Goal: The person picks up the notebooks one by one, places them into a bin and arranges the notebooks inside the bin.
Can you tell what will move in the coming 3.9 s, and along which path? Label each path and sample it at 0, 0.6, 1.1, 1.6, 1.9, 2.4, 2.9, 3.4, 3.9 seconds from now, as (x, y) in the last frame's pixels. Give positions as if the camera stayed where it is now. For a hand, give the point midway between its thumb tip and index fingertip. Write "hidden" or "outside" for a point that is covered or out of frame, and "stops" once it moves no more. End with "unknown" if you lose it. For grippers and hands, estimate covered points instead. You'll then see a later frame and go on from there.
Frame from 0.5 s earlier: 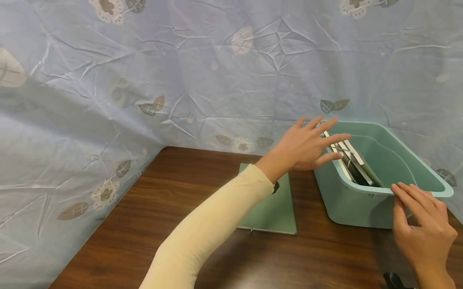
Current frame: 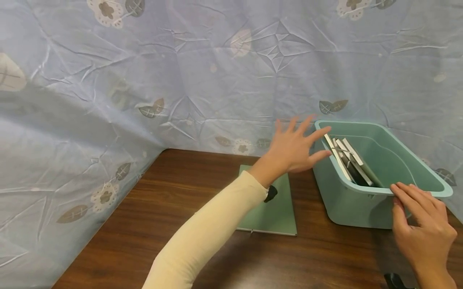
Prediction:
left hand: (320, 139) (301, 145) (287, 158) unknown

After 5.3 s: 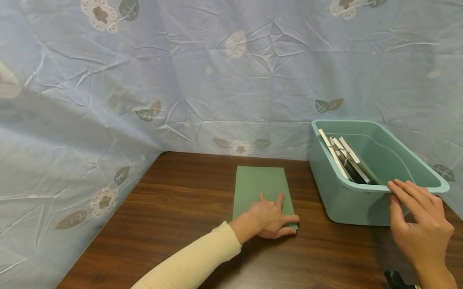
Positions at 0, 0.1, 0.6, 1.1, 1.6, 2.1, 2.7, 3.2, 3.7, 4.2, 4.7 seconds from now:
large green notebook: (262, 197) (262, 197) (262, 195) (260, 194) (261, 195) (261, 193) (259, 190) (256, 183) (251, 171) (256, 157) (268, 137)
left hand: (288, 220) (289, 220) (284, 219) (281, 215) (279, 208) (278, 202) (272, 199) (264, 191) (253, 168) (258, 155) (268, 130)

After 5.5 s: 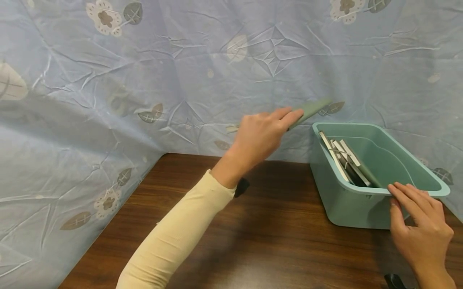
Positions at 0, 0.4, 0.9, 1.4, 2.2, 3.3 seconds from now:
large green notebook: (286, 120) (296, 123) (317, 133) (330, 136) (333, 138) (355, 152)
left hand: (283, 117) (293, 124) (311, 135) (327, 142) (316, 141) (329, 134)

